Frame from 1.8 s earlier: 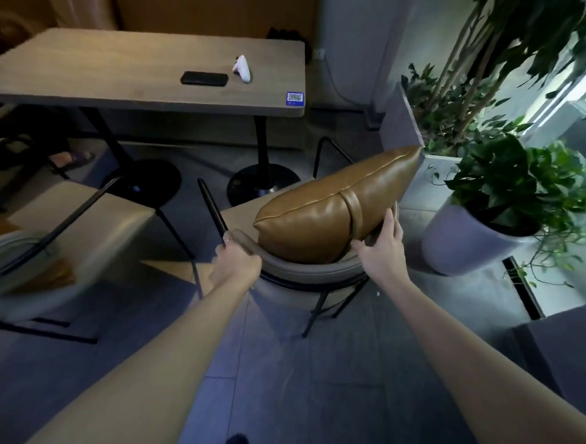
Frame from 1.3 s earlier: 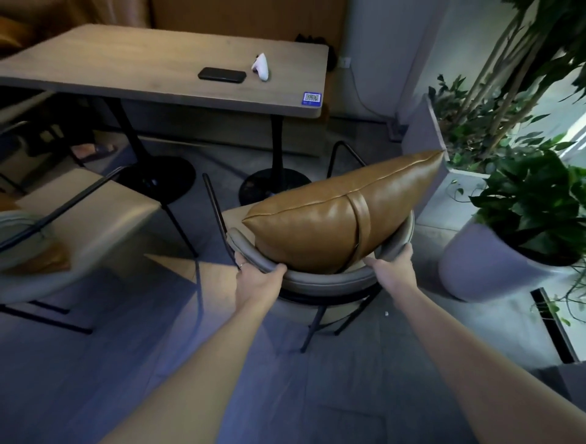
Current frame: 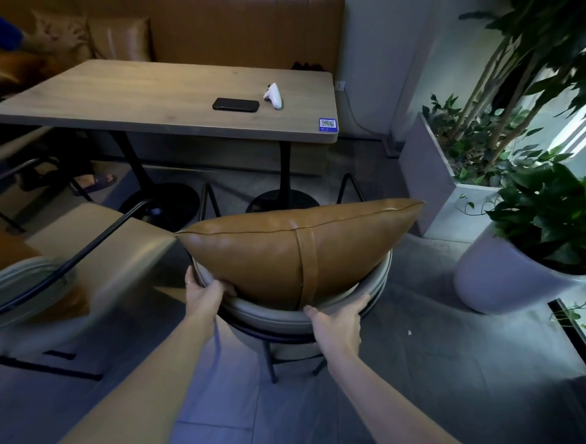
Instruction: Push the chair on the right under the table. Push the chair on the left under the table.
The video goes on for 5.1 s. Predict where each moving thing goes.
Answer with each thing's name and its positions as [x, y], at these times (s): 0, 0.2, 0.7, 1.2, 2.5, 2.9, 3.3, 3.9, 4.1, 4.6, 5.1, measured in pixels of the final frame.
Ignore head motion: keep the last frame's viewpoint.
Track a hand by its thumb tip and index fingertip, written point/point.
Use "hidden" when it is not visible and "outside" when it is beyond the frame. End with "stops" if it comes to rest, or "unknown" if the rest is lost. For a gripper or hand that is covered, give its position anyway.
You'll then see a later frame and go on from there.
grey chair with brown leather cushion: [291, 284] [288, 280] [275, 272] [264, 253] [260, 226] [260, 226] [262, 225] [270, 226] [279, 226] stops
left hand: [233, 292]/[195, 266] [224, 284]/[194, 260] [202, 252]/[181, 244] [190, 231]/[175, 222] [207, 213]/[196, 199] [209, 211]/[196, 197] [209, 208]/[179, 190] [201, 204]/[193, 188] [151, 195]/[147, 175] outside outside
right hand: [309, 304]/[368, 294] [325, 292]/[368, 287] [310, 275]/[354, 264] [290, 247]/[334, 245] [290, 221]/[321, 220] [286, 211]/[320, 214] [287, 216]/[321, 216] [269, 212]/[282, 232] [213, 200]/[229, 211] outside/[8, 196] outside

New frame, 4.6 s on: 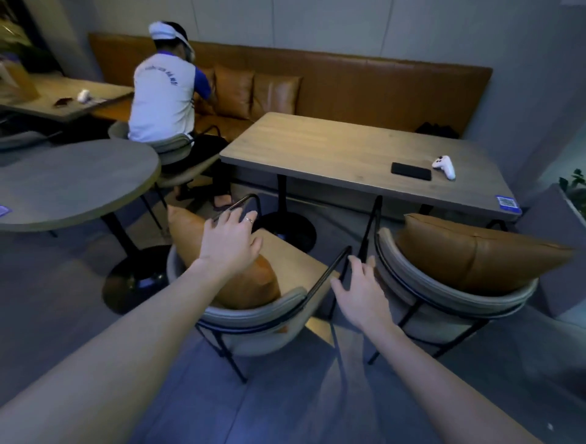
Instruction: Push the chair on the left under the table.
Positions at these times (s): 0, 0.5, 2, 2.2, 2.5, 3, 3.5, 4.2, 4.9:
grey chair with tan leather cushion: [252, 288] [252, 288] [233, 286] [231, 284] [235, 274] [234, 260] [225, 244] [237, 234] [236, 236]
left hand: [259, 235]/[253, 210] [180, 238]/[179, 212] [184, 269]/[174, 262] [182, 259]/[177, 238] [186, 252]/[186, 226] [191, 245]/[185, 230] [183, 230]/[178, 215] [194, 223]/[191, 213] [191, 222]/[187, 206]
right hand: [331, 274]/[348, 255] [256, 262]/[280, 248] [236, 304]/[280, 307] [237, 303]/[274, 305] [250, 296]/[276, 293] [253, 276]/[275, 270] [246, 256]/[267, 251] [253, 241]/[278, 242] [257, 248]/[277, 244]

